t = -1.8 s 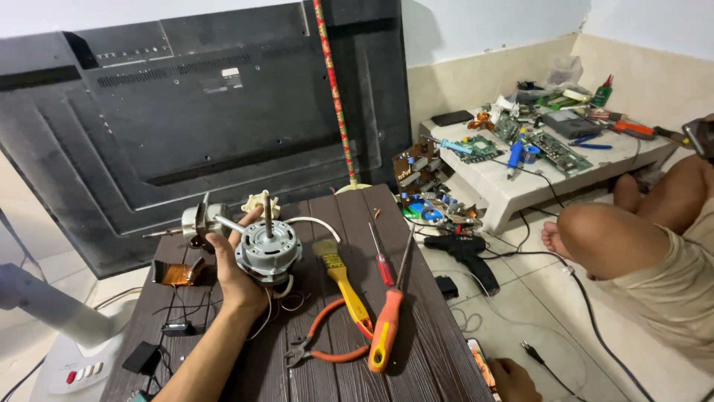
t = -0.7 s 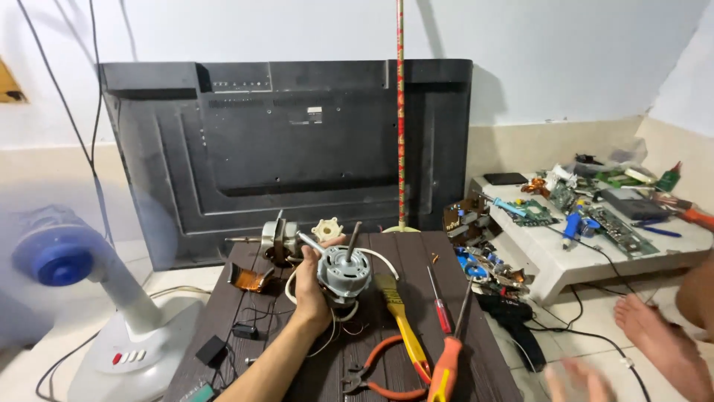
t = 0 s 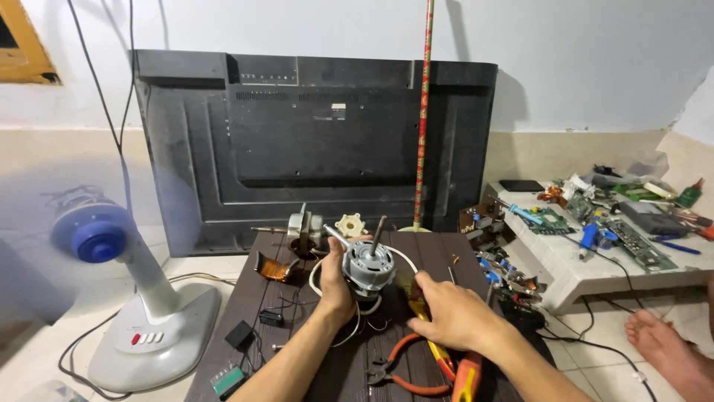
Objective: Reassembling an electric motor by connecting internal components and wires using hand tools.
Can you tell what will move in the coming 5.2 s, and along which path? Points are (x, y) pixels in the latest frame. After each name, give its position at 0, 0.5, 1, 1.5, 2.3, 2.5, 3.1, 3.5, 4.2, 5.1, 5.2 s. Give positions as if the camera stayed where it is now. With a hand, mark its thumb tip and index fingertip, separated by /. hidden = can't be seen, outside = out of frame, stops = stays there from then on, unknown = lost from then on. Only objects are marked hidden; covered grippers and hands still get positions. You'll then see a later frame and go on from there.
silver electric fan motor with wires: (369, 268) (360, 264) (350, 261) (352, 261) (380, 281) (383, 282) (387, 288) (391, 284) (414, 269) (437, 267) (434, 268)
yellow-handled paintbrush: (430, 333) (432, 238) (427, 299) (416, 317) (438, 285) (425, 316) (442, 332) stops
left hand: (328, 241)/(371, 239) (312, 240)/(359, 233) (304, 243)/(352, 235) (304, 243)/(360, 234) (351, 259)/(376, 237) (362, 267)/(381, 245) (381, 299)/(375, 233) (381, 289)/(380, 227) (396, 235)/(401, 231) (385, 207)/(391, 200) (391, 214)/(395, 202)
right hand: (417, 322)/(426, 289) (455, 283)/(425, 223) (403, 295)/(399, 296) (400, 339)/(392, 319) (436, 295)/(423, 280) (437, 311)/(414, 295) (406, 338)/(405, 260) (401, 325)/(408, 262) (441, 265)/(428, 275) (457, 244)/(427, 241) (453, 241)/(417, 242)

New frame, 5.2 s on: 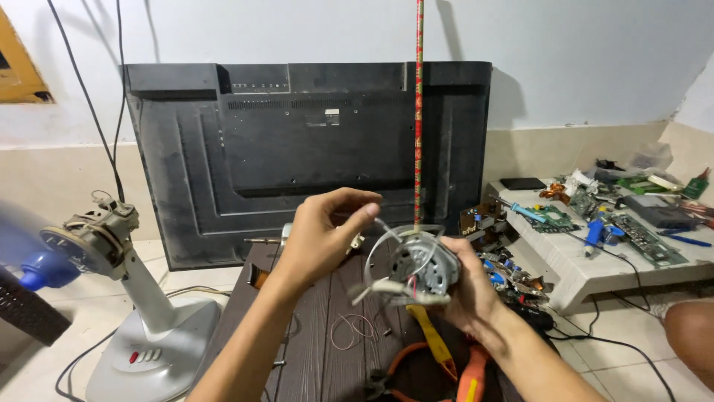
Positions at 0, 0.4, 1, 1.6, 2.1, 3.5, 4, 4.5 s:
silver electric fan motor with wires: (425, 267) (387, 274) (350, 274) (358, 279) (357, 282) (359, 280) stops
small red-handled screwdriver: (468, 321) (468, 321) (468, 321) (450, 293) (420, 308) (389, 283) stops
left hand: (376, 214)/(381, 201) (390, 322)/(384, 239) (379, 296)/(348, 252) (385, 301)/(347, 257) (383, 302)/(349, 264) (377, 300)/(352, 267) (379, 296)/(346, 265) (378, 298)/(347, 262)
right hand: (443, 238)/(408, 241) (377, 236)/(375, 254) (416, 277)/(420, 278) (461, 309)/(470, 310) (428, 316)/(426, 312) (400, 295)/(407, 297) (396, 278)/(403, 303) (395, 283)/(416, 301)

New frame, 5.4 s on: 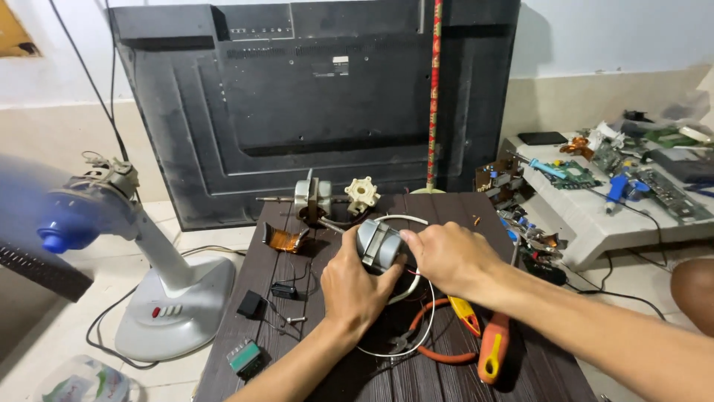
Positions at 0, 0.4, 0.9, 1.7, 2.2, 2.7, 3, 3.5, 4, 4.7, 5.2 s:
small red-handled screwdriver: (402, 234) (407, 231) (429, 245) (439, 260) (446, 262) (455, 263) (451, 262) (437, 261) (447, 263) (451, 261) (438, 259)
left hand: (402, 262)/(363, 232) (393, 261)/(352, 222) (398, 264)/(370, 220) (401, 265)/(374, 223) stops
right hand: (407, 237)/(425, 266) (408, 233)/(431, 249) (425, 247)/(420, 248) (429, 261)/(422, 246) (438, 269)/(438, 252) (448, 257)/(446, 235) (446, 273)/(439, 249) (438, 264)/(433, 263) (448, 273)/(445, 266) (453, 266)/(448, 261) (454, 266)/(443, 270)

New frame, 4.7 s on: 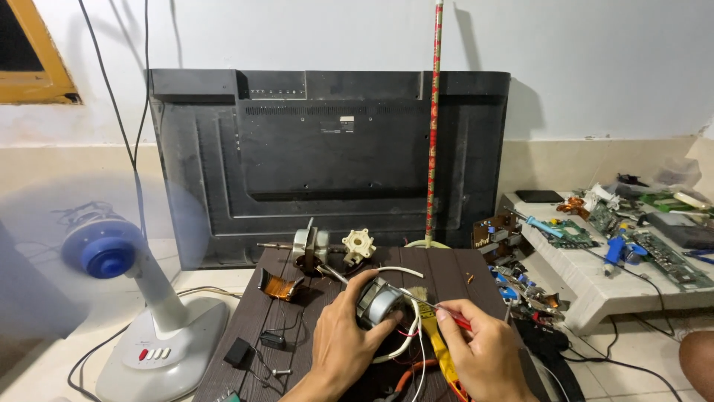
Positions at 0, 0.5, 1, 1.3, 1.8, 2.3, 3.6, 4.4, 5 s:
small red-handled screwdriver: (442, 313) (429, 310) (442, 320) (426, 315) (427, 313) (441, 313) (441, 325) (466, 314) hidden
right hand: (443, 318)/(439, 313) (444, 318)/(434, 321) (432, 323)/(436, 312) (429, 321)/(429, 326) (436, 318)/(434, 318) (435, 320)/(431, 309) (431, 332)/(425, 320) (456, 317)/(455, 307) (395, 290)/(400, 289)

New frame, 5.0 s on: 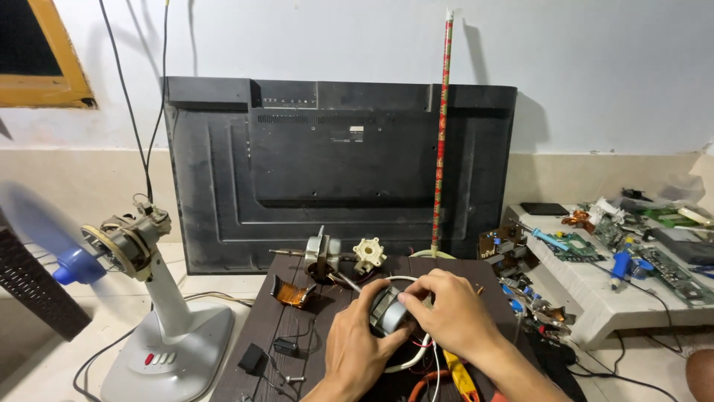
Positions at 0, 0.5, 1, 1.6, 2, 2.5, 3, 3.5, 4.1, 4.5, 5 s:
silver motor bolt: hidden hidden hidden (410, 293) (406, 295) (397, 292) (395, 291) (392, 294) (391, 297) (391, 299) (391, 305)
left hand: (406, 331)/(384, 283) (410, 327)/(387, 281) (422, 331)/(391, 280) (395, 305)/(383, 282) (382, 300)/(384, 285) (384, 292)/(380, 292) (377, 298)/(381, 292) (377, 302)/(382, 293) (378, 303)/(381, 293) (378, 304)/(381, 299) (380, 308)/(380, 303)
right hand: (406, 298)/(411, 297) (425, 298)/(425, 301) (408, 283)/(405, 279) (416, 284)/(411, 279) (414, 287)/(410, 284) (411, 290)/(407, 287) (408, 302)/(410, 292) (403, 305)/(407, 294) (401, 307)/(403, 297) (401, 309)/(401, 301) (406, 307)/(402, 307)

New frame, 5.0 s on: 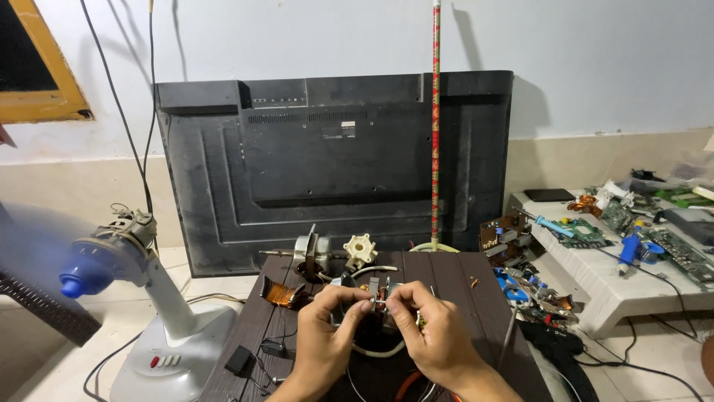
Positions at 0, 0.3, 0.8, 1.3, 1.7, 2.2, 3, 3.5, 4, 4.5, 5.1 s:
silver electric fan motor with wires: (375, 306) (375, 306) (375, 306) (375, 306) (375, 306) (369, 305) (377, 299) (375, 299) (365, 301) (364, 300) (356, 289)
silver motor bolt: (378, 303) (382, 309) (382, 308) (387, 307) (406, 286) hidden hidden hidden hidden hidden hidden
left hand: (368, 307)/(368, 301) (373, 313)/(373, 305) (372, 310)/(372, 305) (378, 310)/(376, 303) (331, 331)/(332, 331) (342, 346)/(336, 329) (363, 330)/(374, 281) (358, 325)/(376, 274) (359, 325)/(373, 273) (355, 325)/(370, 276) (347, 314)/(365, 267)
right hand: (392, 305)/(389, 305) (391, 307)/(387, 320) (390, 304)/(394, 327) (398, 300)/(391, 316) (414, 292)/(410, 287) (393, 325)/(395, 274) (393, 330)/(395, 283) (399, 336)/(401, 281) (404, 337)/(402, 283) (402, 339)/(401, 287) (412, 337)/(404, 274)

